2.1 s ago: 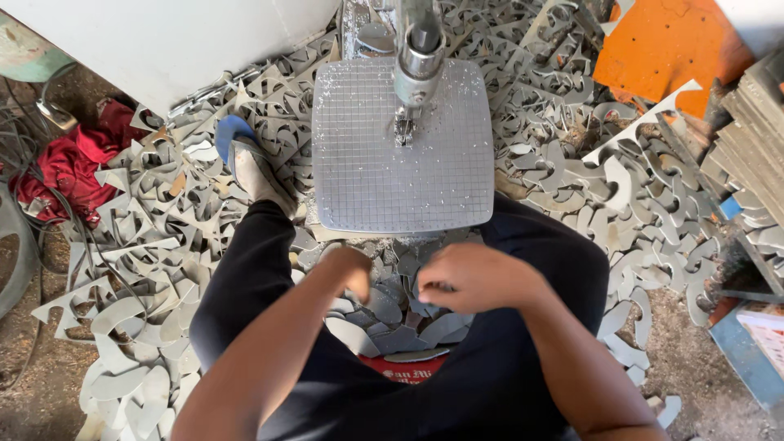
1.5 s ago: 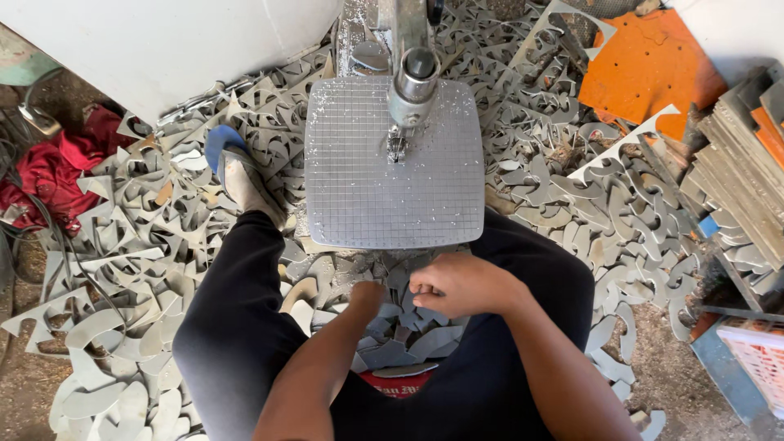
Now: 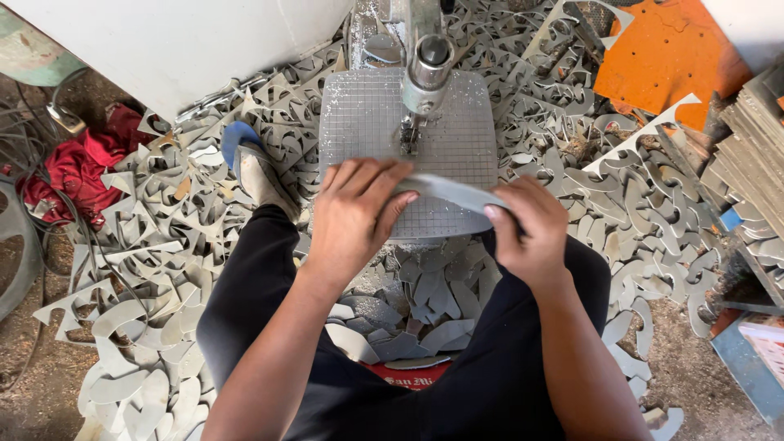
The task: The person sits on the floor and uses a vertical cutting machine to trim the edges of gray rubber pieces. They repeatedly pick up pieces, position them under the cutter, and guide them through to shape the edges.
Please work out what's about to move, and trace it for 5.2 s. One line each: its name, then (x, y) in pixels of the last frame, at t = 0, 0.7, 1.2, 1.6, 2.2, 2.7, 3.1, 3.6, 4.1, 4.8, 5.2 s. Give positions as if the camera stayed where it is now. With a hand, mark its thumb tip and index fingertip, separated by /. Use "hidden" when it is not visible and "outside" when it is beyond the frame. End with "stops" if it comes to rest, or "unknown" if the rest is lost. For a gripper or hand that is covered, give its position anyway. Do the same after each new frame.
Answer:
gray curved rubber piece: (448, 192) (447, 180) (433, 185) (427, 185) (425, 181) (424, 179) (421, 178) (418, 175) (415, 173) (424, 180) (425, 180)
left hand: (417, 199)/(404, 169) (444, 254)/(430, 192) (383, 207)/(394, 182) (414, 211)/(393, 170) (413, 201)/(392, 159) (412, 199)/(393, 159) (406, 195)/(392, 155) (400, 192)/(392, 148) (394, 188)/(391, 141) (423, 195)/(388, 148) (421, 193)/(388, 145)
right hand: (490, 201)/(493, 190) (465, 232)/(462, 215) (456, 222)/(457, 193) (455, 220)/(458, 192) (452, 210)/(454, 184) (451, 208)/(454, 184) (445, 210)/(450, 188) (437, 210)/(444, 191) (427, 209)/(438, 188) (434, 210)/(454, 178) (443, 212)/(467, 189)

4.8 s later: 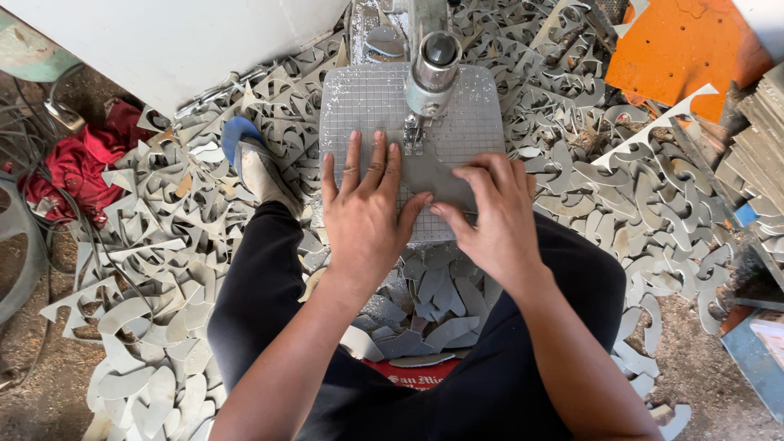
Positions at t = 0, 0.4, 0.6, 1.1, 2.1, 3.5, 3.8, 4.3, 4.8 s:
gray curved rubber piece: (429, 179) (429, 179) (430, 178) (428, 173) (427, 170) (426, 176) (424, 174) (418, 167) (417, 164)
left hand: (428, 195)/(391, 146) (425, 193)/(391, 143) (425, 190)/(391, 141) (424, 187)/(392, 138) (414, 179)/(396, 122) (414, 181)/(394, 122) (414, 176)/(394, 117) (407, 168)/(400, 115) (404, 165)/(402, 114)
right hand: (439, 209)/(459, 177) (448, 211)/(473, 188) (448, 209)/(475, 189) (447, 207)/(474, 188) (429, 206)/(461, 192) (436, 228)/(451, 195) (432, 224)/(442, 186) (412, 223)/(430, 191) (405, 219)/(425, 188)

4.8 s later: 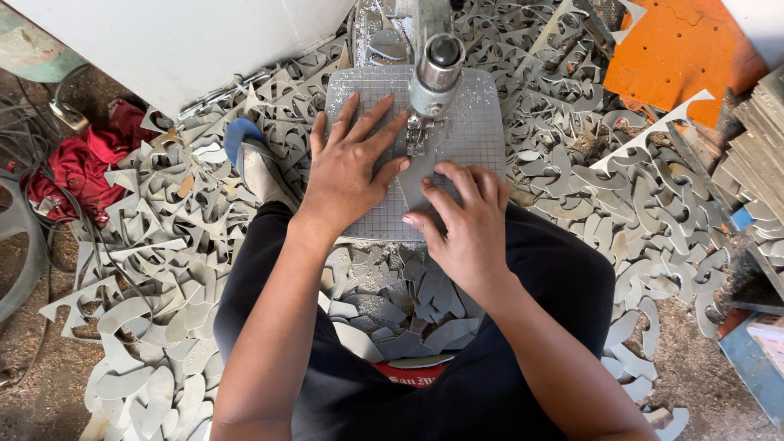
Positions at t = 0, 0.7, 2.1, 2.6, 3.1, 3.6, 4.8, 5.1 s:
gray curved rubber piece: (419, 165) (423, 167) (408, 161) (403, 150) (401, 142) (401, 138) (402, 128) (400, 117)
left hand: (406, 166)/(404, 116) (421, 200)/(394, 142) (407, 202)/(391, 134) (394, 191)/(385, 132) (382, 172)/(376, 130) (378, 162)/(375, 131) (379, 137)/(373, 110) (385, 124)/(374, 100)
right hand: (406, 219)/(426, 189) (443, 188)/(442, 166) (446, 180)/(447, 145) (447, 182)/(444, 150) (445, 186)/(441, 158) (444, 186)/(439, 160) (440, 188)/(432, 161) (438, 179)/(439, 145)

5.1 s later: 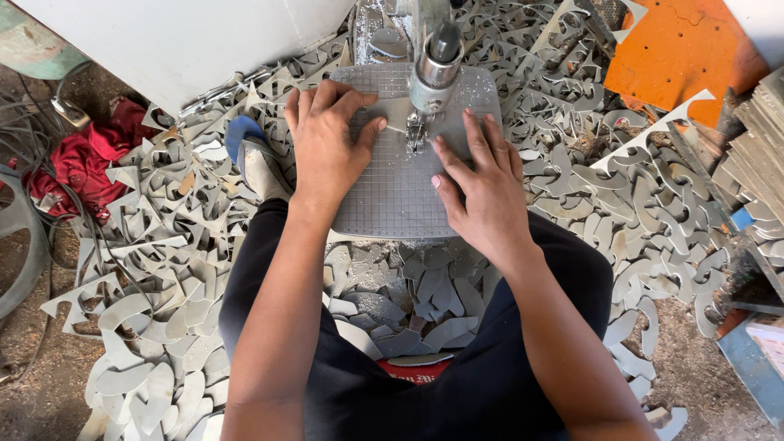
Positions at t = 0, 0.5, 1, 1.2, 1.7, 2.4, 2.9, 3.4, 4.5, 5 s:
gray curved rubber piece: (399, 115) (373, 98) (344, 136) (361, 178) (623, 208) hidden hidden hidden hidden hidden
gray curved rubber piece: hidden hidden hidden hidden hidden hidden hidden (437, 279) (425, 170) (425, 165)
left hand: (384, 122)/(374, 97) (376, 144)/(346, 145) (355, 178)/(354, 153) (388, 227)/(391, 218) (396, 249)/(414, 229) (410, 288)/(406, 277) (404, 292)/(402, 291) (433, 243)/(412, 255) (399, 196)/(383, 162) (400, 193)/(383, 162)
right hand: (438, 177)/(439, 143) (523, 139)/(589, 94) (412, 215)/(419, 192) (397, 239)/(406, 200) (611, 220)/(610, 195) (458, 294)/(464, 288) (456, 284)/(461, 273) (505, 226)/(473, 231) (459, 186)/(464, 157) (461, 177)/(464, 150)

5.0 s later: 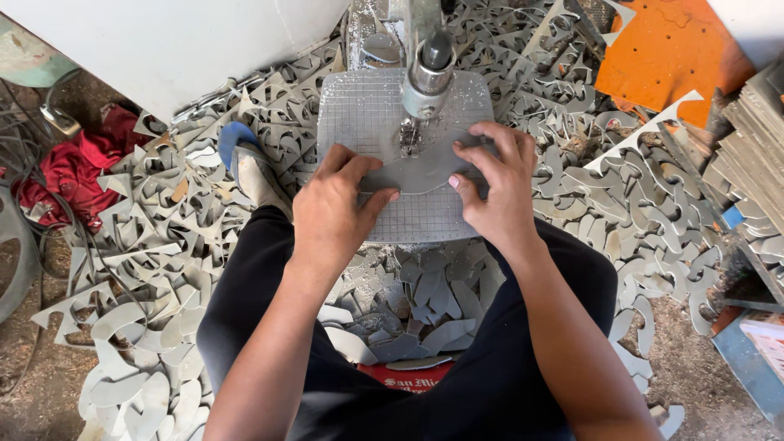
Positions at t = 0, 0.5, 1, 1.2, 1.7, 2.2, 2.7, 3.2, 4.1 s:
left hand: (395, 197)/(378, 167) (397, 195)/(375, 166) (396, 193)/(375, 165) (395, 190)/(376, 163) (391, 186)/(377, 155) (383, 179)/(371, 147) (383, 170)/(366, 149) (419, 181)/(368, 136) (432, 182)/(372, 119)
right hand: (456, 180)/(458, 153) (453, 178)/(455, 151) (453, 178)/(454, 149) (453, 178)/(455, 149) (449, 180)/(457, 153) (445, 182)/(459, 160) (436, 187)/(460, 169) (434, 187)/(458, 170) (447, 193)/(452, 176)

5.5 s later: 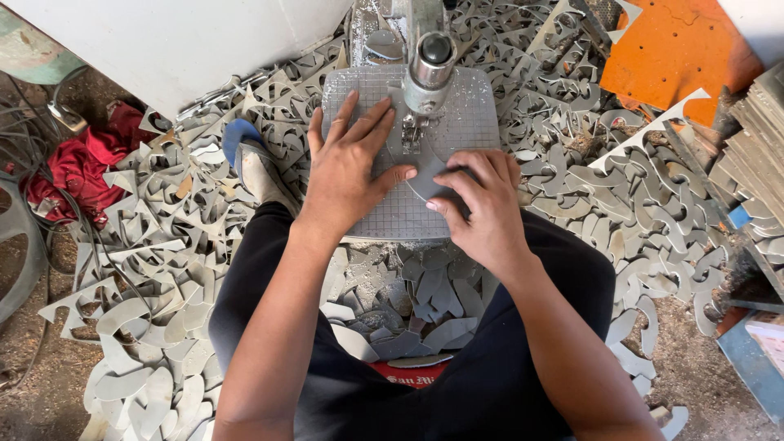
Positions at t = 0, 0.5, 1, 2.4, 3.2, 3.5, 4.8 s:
gray curved rubber piece: (421, 164) (420, 164) (418, 165) (413, 157) (410, 163) (409, 161) (406, 148)
left hand: (413, 181)/(389, 113) (413, 173)/(396, 108) (420, 195)/(392, 121) (405, 182)/(405, 112) (416, 198)/(394, 133) (413, 195)/(393, 129) (402, 182)/(393, 122)
right hand: (429, 205)/(441, 184) (423, 205)/(449, 169) (415, 205)/(449, 175) (405, 201)/(435, 173) (440, 188)/(432, 156) (440, 187)/(431, 154) (438, 183)/(430, 148)

